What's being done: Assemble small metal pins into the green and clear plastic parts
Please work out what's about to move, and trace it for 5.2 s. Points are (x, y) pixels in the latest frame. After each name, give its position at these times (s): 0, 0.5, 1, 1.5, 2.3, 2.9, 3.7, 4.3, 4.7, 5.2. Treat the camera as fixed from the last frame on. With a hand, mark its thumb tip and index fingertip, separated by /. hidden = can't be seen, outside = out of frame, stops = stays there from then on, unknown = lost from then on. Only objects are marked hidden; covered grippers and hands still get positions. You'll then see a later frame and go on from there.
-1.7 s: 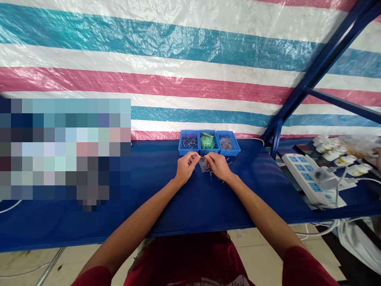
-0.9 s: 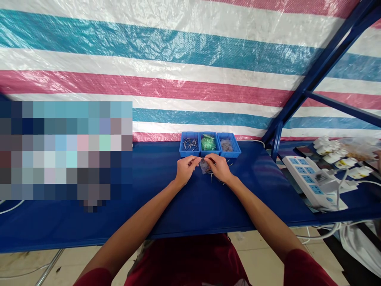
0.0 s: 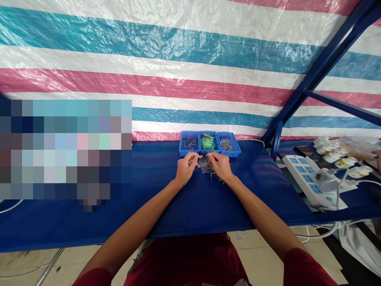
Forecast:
small metal pin: (203, 156) (204, 156) (200, 160) (202, 159) (201, 159) (189, 146) hidden hidden hidden hidden
left hand: (198, 157)/(199, 158) (200, 158)/(201, 157) (198, 157)/(196, 155) (199, 157)/(198, 163) (198, 157)/(195, 168) (188, 145)/(188, 152) (204, 166)/(203, 159) (199, 158)/(200, 159) (200, 159)/(200, 159) (199, 156)/(195, 151)
right hand: (209, 154)/(206, 159) (209, 154)/(206, 160) (203, 162)/(201, 161) (207, 157)/(206, 163) (203, 160)/(203, 162) (208, 156)/(207, 163) (210, 158)/(208, 160) (206, 157)/(205, 155) (205, 158)/(203, 162) (208, 159)/(200, 153)

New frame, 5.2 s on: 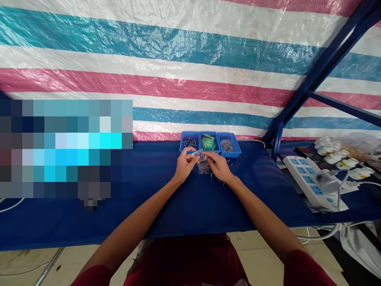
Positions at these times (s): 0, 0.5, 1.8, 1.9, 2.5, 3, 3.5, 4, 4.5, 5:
small clear plastic piece: (201, 156) (203, 158) (202, 156) (201, 158) (224, 145) hidden hidden hidden hidden hidden
small clear plastic piece: hidden hidden hidden hidden (204, 167) (203, 165) (202, 160) (199, 154) (203, 159) (202, 162)
left hand: (200, 157)/(196, 151) (203, 160)/(202, 163) (199, 156)/(197, 156) (199, 156)/(196, 154) (201, 160)/(200, 159) (203, 167)/(200, 166) (201, 158)/(199, 157) (200, 157)/(196, 150) (201, 159)/(202, 159) (202, 160)/(202, 162)
right hand: (208, 159)/(201, 153) (207, 158)/(204, 159) (210, 158)/(202, 151) (206, 160)/(200, 156) (220, 147)/(222, 142) (212, 155)/(209, 154) (205, 158)/(205, 161) (207, 159)/(201, 156) (206, 158)/(203, 159) (205, 159)/(204, 161)

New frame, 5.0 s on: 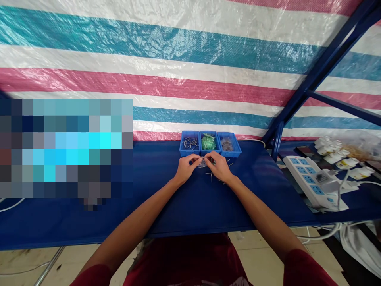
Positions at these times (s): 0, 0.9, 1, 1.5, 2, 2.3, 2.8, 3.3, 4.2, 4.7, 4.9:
small clear plastic piece: (202, 161) (202, 160) (202, 160) (203, 159) (203, 159) (202, 158) (199, 160) (202, 159) (217, 143) hidden hidden
left hand: (202, 159)/(202, 162) (201, 159)/(201, 159) (201, 159)/(201, 159) (202, 161)/(202, 160) (202, 160)/(202, 161) (201, 157)/(199, 164) (196, 152)/(201, 158) (200, 157)/(196, 152) (196, 156)/(197, 156) (202, 163)/(203, 163) (207, 168)/(207, 165)
right hand: (205, 159)/(204, 161) (204, 159)/(204, 160) (205, 159)/(204, 160) (205, 159)/(206, 162) (205, 159)/(205, 161) (208, 157)/(203, 153) (205, 158)/(205, 160) (206, 161)/(200, 156) (219, 147)/(218, 149) (219, 150)/(218, 151) (218, 154)/(219, 157)

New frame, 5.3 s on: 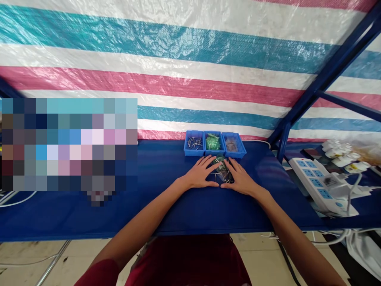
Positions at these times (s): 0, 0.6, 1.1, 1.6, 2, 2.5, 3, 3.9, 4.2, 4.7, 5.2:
pile of green parts and metal pins: (222, 170) (214, 165) (211, 165) (209, 163) (210, 164) (210, 163) (211, 164) (210, 164) (212, 166) stops
left hand: (219, 186)/(222, 163) (212, 178)/(213, 160) (206, 172)/(209, 161) (205, 169)/(207, 162) (205, 168)/(207, 162) (205, 168)/(207, 167) (204, 168)/(206, 167) (205, 168)/(206, 165) (204, 153)/(205, 153) (209, 174)/(204, 171) (205, 169)/(203, 171)
right hand: (220, 184)/(224, 160) (211, 175)/(215, 159) (209, 176)/(212, 158) (209, 173)/(211, 158) (209, 173)/(211, 156) (209, 172)/(212, 157) (209, 177)/(214, 158) (213, 169)/(213, 157) (216, 159)/(215, 158) (214, 159)/(212, 158) (210, 164)/(210, 161)

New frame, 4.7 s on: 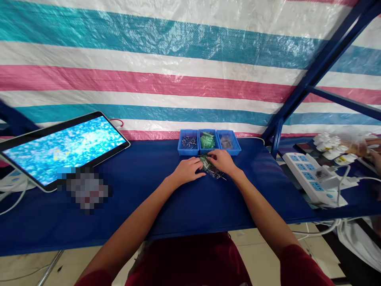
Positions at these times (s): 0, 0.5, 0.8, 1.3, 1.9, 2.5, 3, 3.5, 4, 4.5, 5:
left hand: (205, 174)/(200, 170) (201, 168)/(199, 171) (195, 160)/(195, 164) (196, 154)/(195, 158) (198, 157)/(197, 159) (196, 156)/(197, 161) (196, 156)/(197, 159) (195, 156)/(196, 158) (198, 157)/(197, 159) (196, 156)/(196, 160) (196, 156)/(197, 155)
right hand: (210, 158)/(208, 157) (206, 163)/(206, 160) (206, 159)/(205, 156) (202, 153)/(202, 154) (206, 154)/(205, 159) (206, 156)/(205, 157) (206, 155)/(205, 158) (205, 157)/(203, 156) stops

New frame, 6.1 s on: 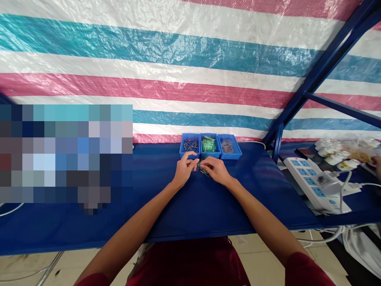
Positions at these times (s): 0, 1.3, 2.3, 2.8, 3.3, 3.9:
small metal pin: (199, 162) (199, 160) (201, 161) (201, 160) (189, 142) hidden
left hand: (199, 160)/(197, 156) (197, 159)/(198, 159) (199, 160)/(198, 158) (196, 159)/(195, 164) (188, 138)/(189, 140) (195, 169)/(195, 166)
right hand: (201, 166)/(199, 167) (204, 162)/(201, 165) (204, 161)/(203, 163) (208, 157)/(205, 159) stops

